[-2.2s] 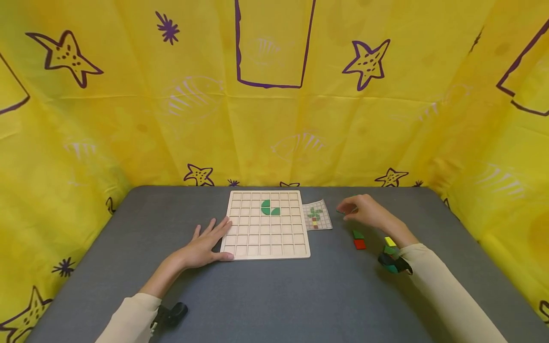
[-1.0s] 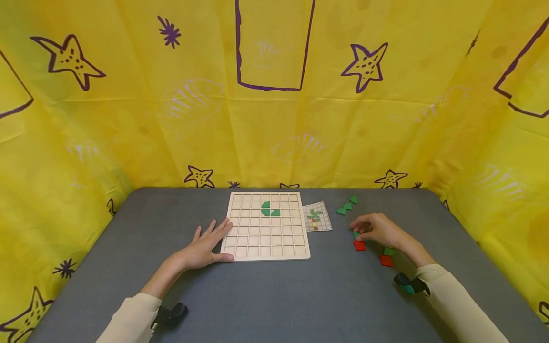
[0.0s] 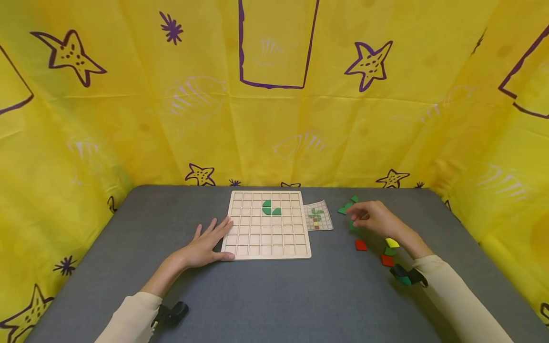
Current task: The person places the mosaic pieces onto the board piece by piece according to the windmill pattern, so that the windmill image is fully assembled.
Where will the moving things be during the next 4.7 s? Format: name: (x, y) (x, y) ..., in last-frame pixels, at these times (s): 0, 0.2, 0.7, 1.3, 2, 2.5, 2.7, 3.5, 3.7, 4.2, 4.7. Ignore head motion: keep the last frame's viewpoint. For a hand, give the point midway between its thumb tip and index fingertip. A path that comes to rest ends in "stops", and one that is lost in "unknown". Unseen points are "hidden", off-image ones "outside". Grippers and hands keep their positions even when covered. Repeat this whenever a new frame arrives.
green quarter-circle mosaic piece: (353, 227) (348, 223) (334, 216) (319, 213) (302, 213) (290, 210) (289, 210) stops
right hand: (349, 222) (343, 218) (331, 211) (315, 209) (295, 209) (283, 207) (281, 207) (278, 210) (279, 210) (279, 209) (291, 202)

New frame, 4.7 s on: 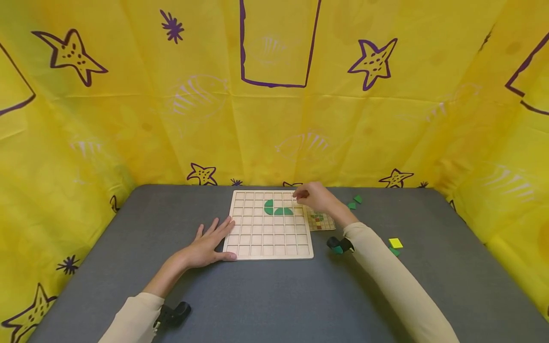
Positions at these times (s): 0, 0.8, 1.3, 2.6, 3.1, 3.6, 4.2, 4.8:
green quarter-circle mosaic piece: (345, 210) (345, 210) (345, 210) (349, 214) (350, 207) (335, 206) (313, 208) (291, 216)
right hand: (293, 201) (322, 202) (340, 209) (346, 213) (347, 209) (333, 205) (308, 207) (283, 212)

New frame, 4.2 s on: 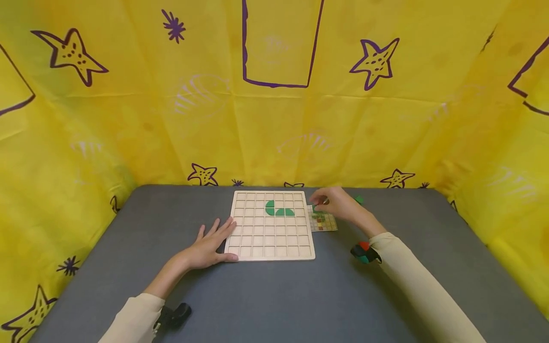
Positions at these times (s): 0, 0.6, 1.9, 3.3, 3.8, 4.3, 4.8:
green quarter-circle mosaic piece: (315, 209) (292, 216) (279, 221) stops
right hand: (310, 208) (285, 213) (271, 218) (290, 205) (325, 199) (352, 201) (355, 201)

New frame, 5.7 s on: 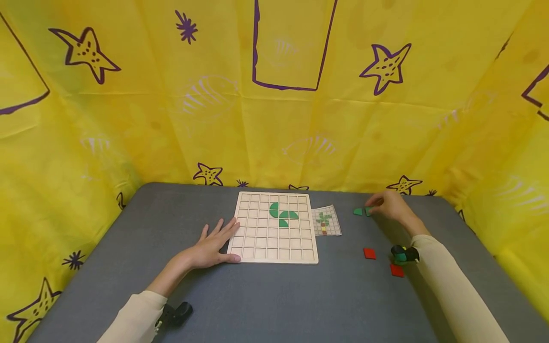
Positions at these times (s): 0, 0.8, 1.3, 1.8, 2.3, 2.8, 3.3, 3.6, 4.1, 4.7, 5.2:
green quarter-circle mosaic piece: (369, 211) (355, 204) (331, 209) (314, 219) (301, 220) (288, 228) (283, 232) stops
right hand: (366, 210) (354, 202) (331, 208) (313, 217) (298, 219) (284, 227) (279, 230) (279, 230) (279, 231) (280, 233) (295, 217)

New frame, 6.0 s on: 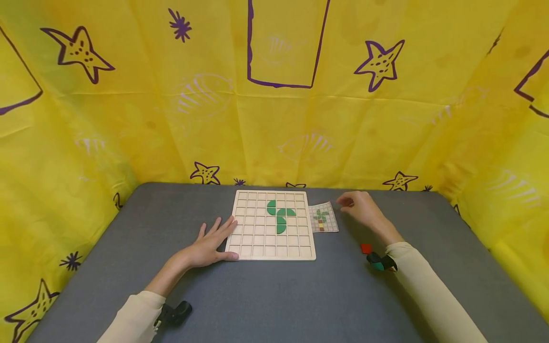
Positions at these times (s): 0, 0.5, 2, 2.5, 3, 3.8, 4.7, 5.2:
green quarter-circle mosaic piece: hidden hidden (353, 206) (347, 199) (339, 198) (323, 198) (296, 205) (281, 215)
right hand: (337, 207) (352, 204) (351, 208) (347, 199) (338, 196) (319, 196) (293, 203) (279, 209)

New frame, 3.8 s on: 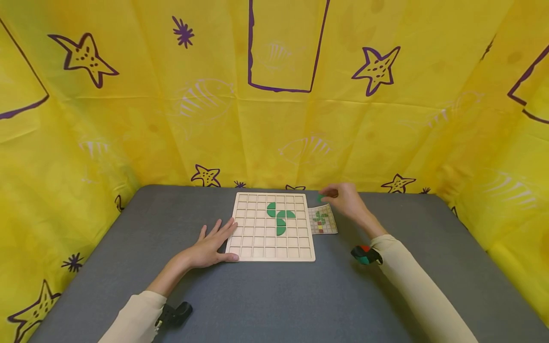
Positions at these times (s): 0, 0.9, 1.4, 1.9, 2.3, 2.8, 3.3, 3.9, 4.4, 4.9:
green quarter-circle mosaic piece: (322, 199) (295, 207) (280, 216) (271, 222) stops
right hand: (318, 198) (293, 205) (279, 211) (268, 219) (267, 220) (265, 222) (265, 221) (265, 220) (270, 216) (270, 220)

